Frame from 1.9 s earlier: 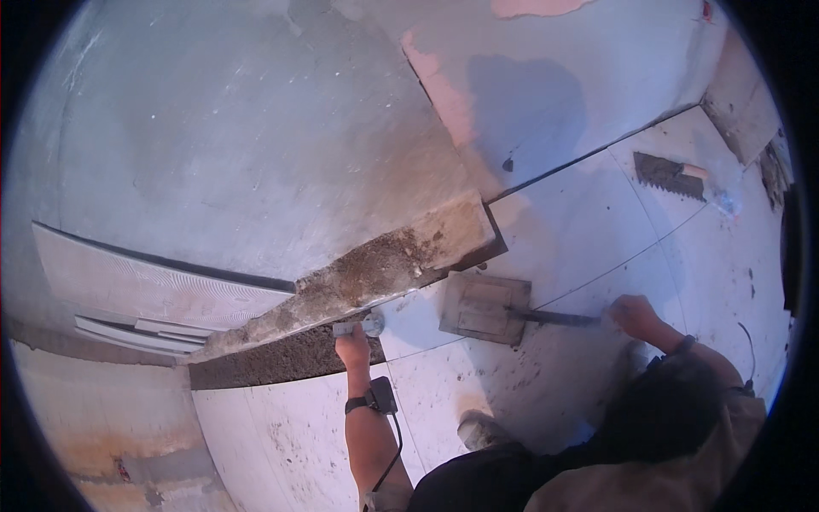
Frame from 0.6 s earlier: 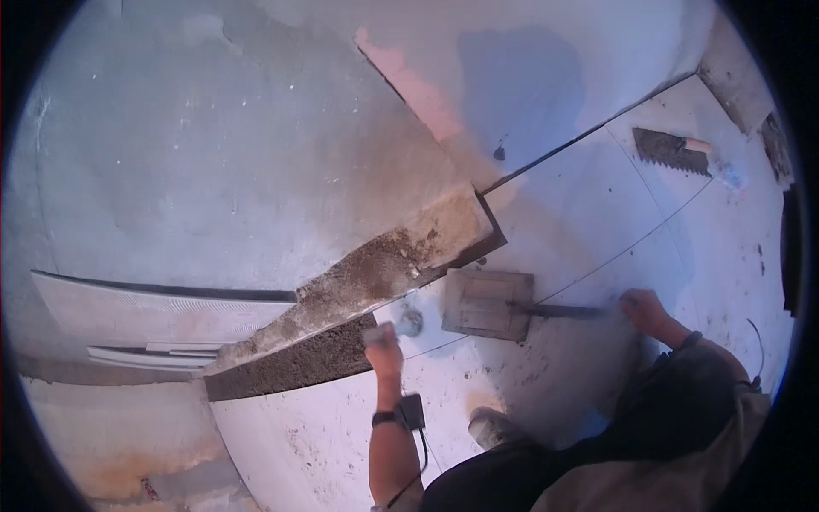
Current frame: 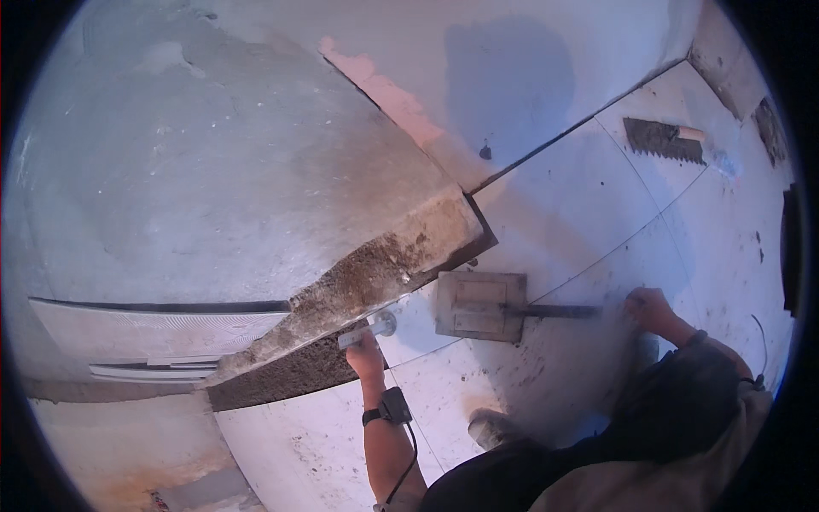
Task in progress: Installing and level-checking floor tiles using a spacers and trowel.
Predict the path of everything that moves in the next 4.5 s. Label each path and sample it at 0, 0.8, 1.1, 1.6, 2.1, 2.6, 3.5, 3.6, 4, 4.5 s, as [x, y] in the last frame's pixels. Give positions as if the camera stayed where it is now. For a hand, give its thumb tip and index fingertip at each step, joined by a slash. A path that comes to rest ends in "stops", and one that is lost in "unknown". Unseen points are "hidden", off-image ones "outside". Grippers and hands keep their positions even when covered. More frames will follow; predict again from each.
left hand: [368, 329]/[365, 327] [382, 389]/[377, 382] [378, 455]/[374, 446] outside outside outside outside outside outside outside
right hand: [629, 300]/[630, 300] [682, 311]/[682, 317] [728, 383]/[724, 391] unknown

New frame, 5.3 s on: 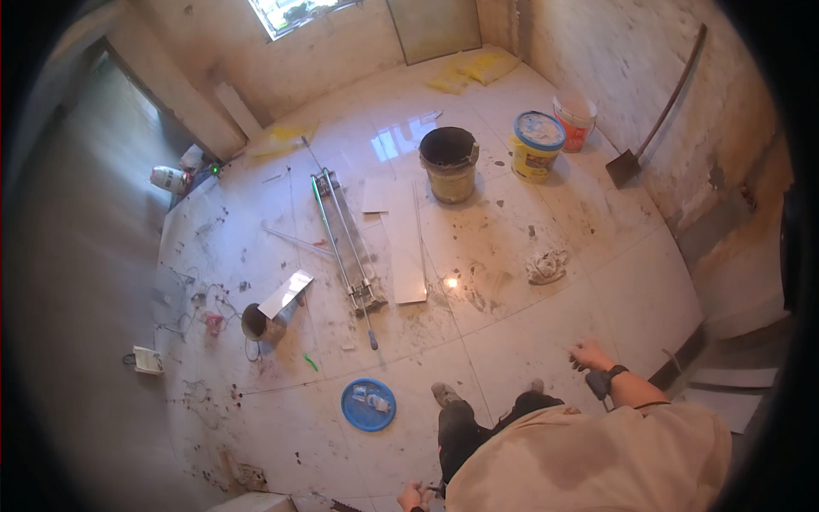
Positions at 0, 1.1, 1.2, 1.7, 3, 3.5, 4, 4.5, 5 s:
long white tile strip: [406, 243] [406, 243] [406, 243] [406, 243] [375, 239] [343, 246] [343, 249] [349, 233] [349, 233]
long white tile strip: hidden hidden hidden hidden [412, 239] [414, 252] [416, 258] [414, 238] [430, 216]
left hand: [413, 481]/[416, 479] [381, 310]/[383, 315] [382, 304]/[383, 308] [392, 297]/[388, 298] [346, 281]/[351, 289] [322, 277]/[322, 286] [323, 276]/[324, 285] [381, 253]/[379, 260] [415, 219]/[422, 227]
right hand: [571, 345]/[571, 353] [470, 205]/[472, 214] [467, 208]/[469, 216] [446, 288]/[449, 296] [421, 265]/[418, 277] [431, 291]/[437, 302] [433, 309]/[428, 318] [428, 293]/[422, 299] [469, 227]/[469, 231]

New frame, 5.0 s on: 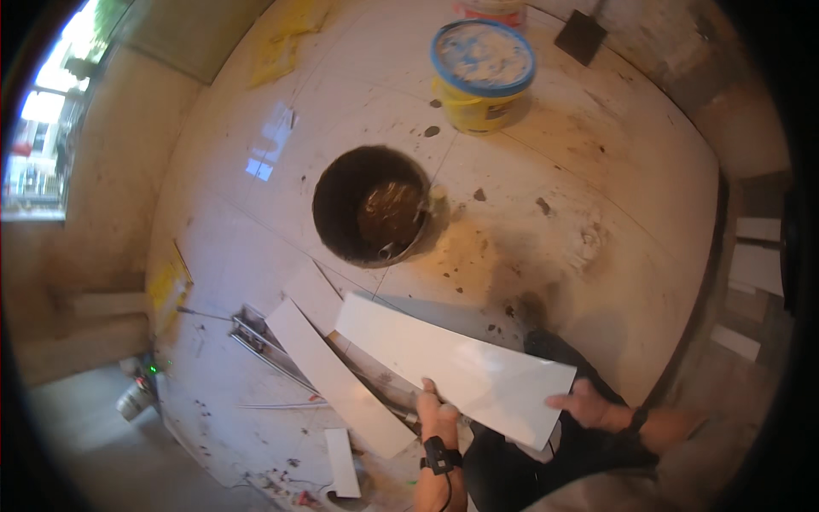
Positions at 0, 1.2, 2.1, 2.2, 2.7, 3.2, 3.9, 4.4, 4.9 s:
long white tile strip: [450, 369] [634, 324] [645, 302] [639, 304] [635, 325] [632, 324] [632, 327] [631, 323] [633, 315]
left hand: [426, 373]/[440, 366] [651, 212]/[648, 223] [667, 279]/[659, 283] [658, 277]/[651, 282] [649, 305]/[649, 303] [643, 299]/[644, 297] [649, 292]/[643, 291] [644, 285]/[638, 284] [644, 276]/[644, 271]
right hand: [550, 396]/[543, 385] [653, 405]/[644, 400] [614, 376]/[606, 377] [610, 371]/[603, 374] [607, 369]/[600, 374] [606, 370]/[601, 367] [607, 363]/[607, 357] [607, 365]/[607, 358] [597, 368]/[593, 364]

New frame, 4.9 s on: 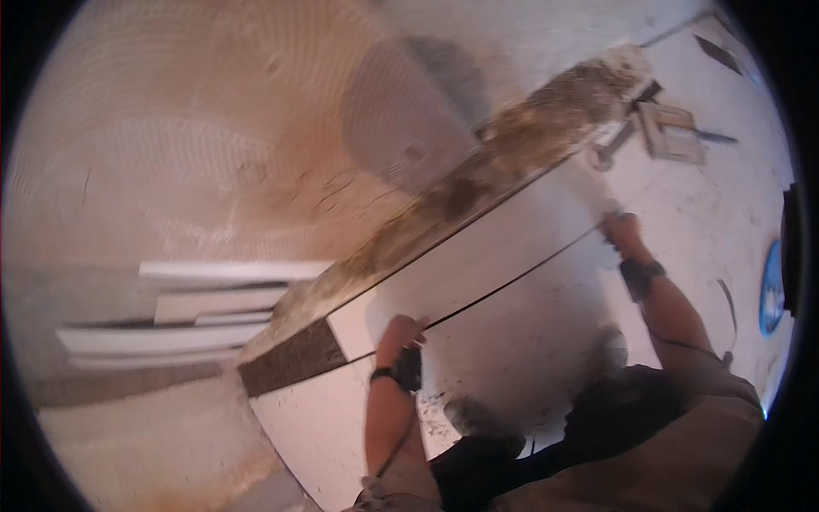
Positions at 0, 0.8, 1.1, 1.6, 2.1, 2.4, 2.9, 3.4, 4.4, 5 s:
flat tile beater with handle: [672, 133] [672, 133] [672, 133] [672, 133] [672, 133] [672, 133] [672, 133] [668, 150] [559, 239] [443, 295]
long white tile strip: [476, 256] [476, 268] [473, 273] [480, 279] [475, 276] [477, 260] stops
left hand: [422, 325]/[418, 327] [350, 335]/[350, 340] [354, 343]/[346, 340] [360, 346]/[348, 345] [355, 350]/[339, 346] [410, 333]/[388, 301] [521, 279]/[500, 224] [524, 281]/[502, 227] [501, 284]/[472, 260] [419, 333]/[382, 318]
right hand: [604, 215]/[607, 229] [600, 212]/[613, 188] [598, 214]/[612, 191] [605, 215]/[614, 188] [587, 223]/[604, 200] [591, 239]/[603, 213] [703, 172]/[710, 149] [703, 186]/[706, 181] [595, 271]/[596, 282] [489, 294]/[505, 299]

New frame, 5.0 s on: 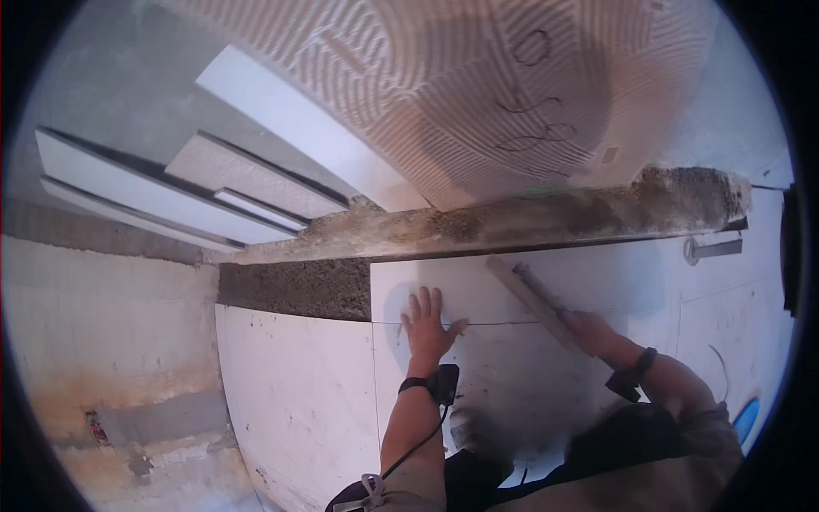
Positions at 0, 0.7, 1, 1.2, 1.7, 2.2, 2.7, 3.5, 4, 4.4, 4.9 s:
flat tile beater with handle: [527, 297] [508, 299] [509, 303] [506, 291] [534, 295] [622, 296] [623, 306] [712, 369] [713, 362] stops
long white tile strip: [525, 288] [525, 288] [525, 288] [525, 288] [525, 288] [525, 288] [525, 288] [564, 280] [626, 281] [626, 281] [613, 274]
right hand: [570, 317]/[572, 328] [546, 320]/[551, 327] [547, 319]/[550, 331] [543, 312]/[548, 328] [564, 318]/[564, 329] [633, 331]/[620, 348] [638, 337]/[626, 349] [699, 396]/[693, 404] [670, 355]/[669, 356] [649, 320]/[641, 329] [641, 293]/[632, 297]

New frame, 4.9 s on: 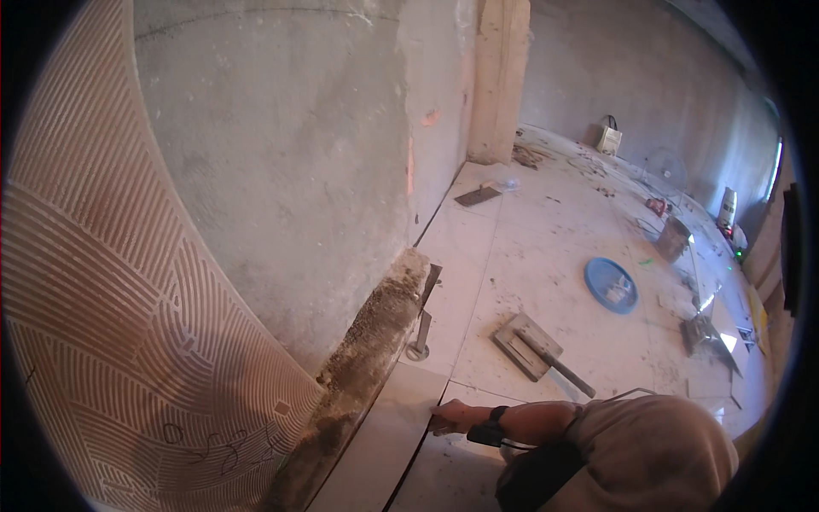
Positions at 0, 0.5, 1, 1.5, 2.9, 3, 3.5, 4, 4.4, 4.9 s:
long white tile strip: [381, 442] [395, 449] [737, 176] hidden hidden hidden hidden hidden hidden hidden
right hand: [430, 406]/[429, 415] [454, 418]/[444, 427] [695, 225]/[684, 251] unknown

